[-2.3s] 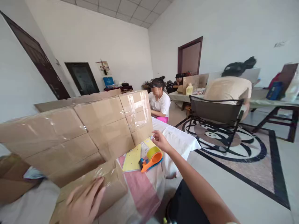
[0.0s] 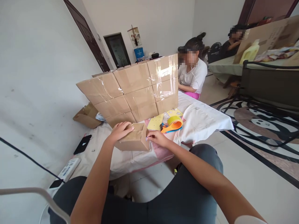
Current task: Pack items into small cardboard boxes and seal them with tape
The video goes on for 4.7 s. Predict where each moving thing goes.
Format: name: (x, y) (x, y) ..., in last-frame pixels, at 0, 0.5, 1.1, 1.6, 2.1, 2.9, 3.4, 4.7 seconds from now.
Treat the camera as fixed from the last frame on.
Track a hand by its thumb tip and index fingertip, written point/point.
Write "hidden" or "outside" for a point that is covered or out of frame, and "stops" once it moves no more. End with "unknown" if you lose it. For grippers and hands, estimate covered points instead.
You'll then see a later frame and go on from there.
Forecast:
small sealed cardboard box: (133, 138) (133, 138) (131, 137) (132, 139) (131, 139) (175, 104) (202, 105) (188, 98)
left hand: (134, 128)/(132, 127) (134, 127)/(133, 127) (134, 128)/(133, 127) (134, 128)/(134, 126) (133, 129)/(133, 126) (110, 140)/(109, 138) (112, 128)/(112, 127) (90, 117)/(84, 120)
right hand: (146, 139)/(147, 141) (147, 142)/(145, 136) (147, 149)/(144, 138) (145, 151)/(144, 137) (141, 154)/(148, 129) (182, 125)/(198, 109) (194, 111)/(214, 105) (103, 121)/(102, 114)

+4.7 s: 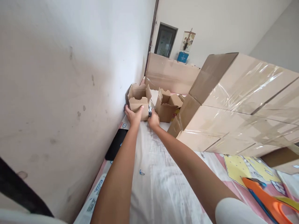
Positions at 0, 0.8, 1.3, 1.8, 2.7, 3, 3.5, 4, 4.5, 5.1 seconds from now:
small cardboard box with flaps: (139, 101) (162, 120) (264, 213) outside hidden hidden hidden hidden hidden hidden
orange tape dispenser with yellow tape roll: (269, 202) (269, 202) (269, 202) (269, 202) (269, 202) (269, 202) (269, 202) (269, 202) (269, 202) (246, 184)
white snack packet: (151, 108) (190, 133) outside outside outside outside hidden hidden hidden hidden
left hand: (142, 107)/(129, 105) (131, 124)/(136, 121) (198, 171)/(196, 163) unknown
right hand: (150, 118)/(151, 108) (181, 152)/(180, 132) outside outside unknown

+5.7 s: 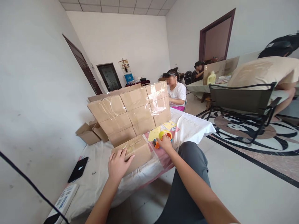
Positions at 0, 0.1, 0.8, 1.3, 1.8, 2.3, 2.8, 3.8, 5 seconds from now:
left hand: (132, 155)/(126, 149) (132, 155)/(126, 149) (132, 155)/(130, 149) (132, 153)/(131, 146) (139, 147)/(135, 147) (168, 101)/(166, 99) (172, 137)/(167, 143) (164, 143)/(163, 145) (166, 144)/(164, 147)
right hand: (158, 138)/(162, 138) (160, 135)/(163, 137) (160, 136)/(162, 140) (161, 136)/(162, 139) (163, 135)/(162, 135) (170, 130)/(167, 132) (178, 130)/(170, 129) (169, 138)/(164, 136) (171, 134)/(168, 138)

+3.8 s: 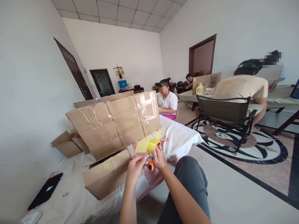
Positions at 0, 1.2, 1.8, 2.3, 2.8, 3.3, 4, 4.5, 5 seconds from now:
orange tape dispenser with yellow tape roll: (152, 151) (154, 149) (156, 149) (164, 143) (165, 144) (165, 145) (173, 143) (162, 147) (161, 147)
left hand: (148, 156)/(147, 158) (150, 158)/(149, 160) (151, 163)/(147, 165) (156, 163)/(153, 164) (159, 170)/(155, 164) (152, 167)/(150, 176) (149, 164)/(145, 158) (154, 164)/(152, 170) (150, 166)/(147, 174)
right hand: (154, 149)/(149, 148) (156, 146)/(154, 149) (154, 146)/(154, 149) (164, 138)/(165, 145) (164, 142)/(164, 143) (166, 143)/(165, 144) (176, 140)/(174, 141) (164, 144)/(163, 145) (167, 146)/(163, 145)

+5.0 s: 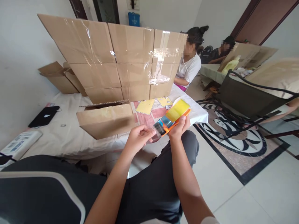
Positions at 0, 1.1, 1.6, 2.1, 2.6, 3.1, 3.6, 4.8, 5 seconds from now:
left hand: (156, 130)/(149, 136) (158, 131)/(150, 137) (157, 130)/(150, 137) (157, 129)/(155, 132) (157, 129)/(154, 133) (157, 129)/(154, 133) (157, 130)/(155, 134) (160, 132)/(155, 138) (163, 136)/(155, 139)
right hand: (183, 117)/(176, 114) (176, 115)/(175, 111) (175, 116)/(174, 112) (175, 115)/(173, 113) (177, 114)/(175, 111) (178, 114)/(177, 110) (182, 114)/(181, 108) (183, 115)/(179, 112) (183, 115)/(180, 113)

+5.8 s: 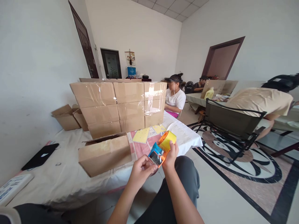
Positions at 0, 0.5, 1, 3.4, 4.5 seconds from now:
orange tape dispenser with yellow tape roll: (164, 146) (165, 145) (166, 145) (150, 139) (150, 139)
strip of clear tape: hidden hidden hidden (137, 145) (103, 146)
left hand: (157, 164)/(149, 167) (158, 165)/(152, 167) (159, 165)/(153, 167) (115, 154)/(124, 145) (98, 156)/(96, 145)
right hand: (170, 140)/(168, 140) (171, 140)/(168, 138) (171, 140)/(169, 138) (150, 136)/(151, 137) (102, 138)/(103, 140)

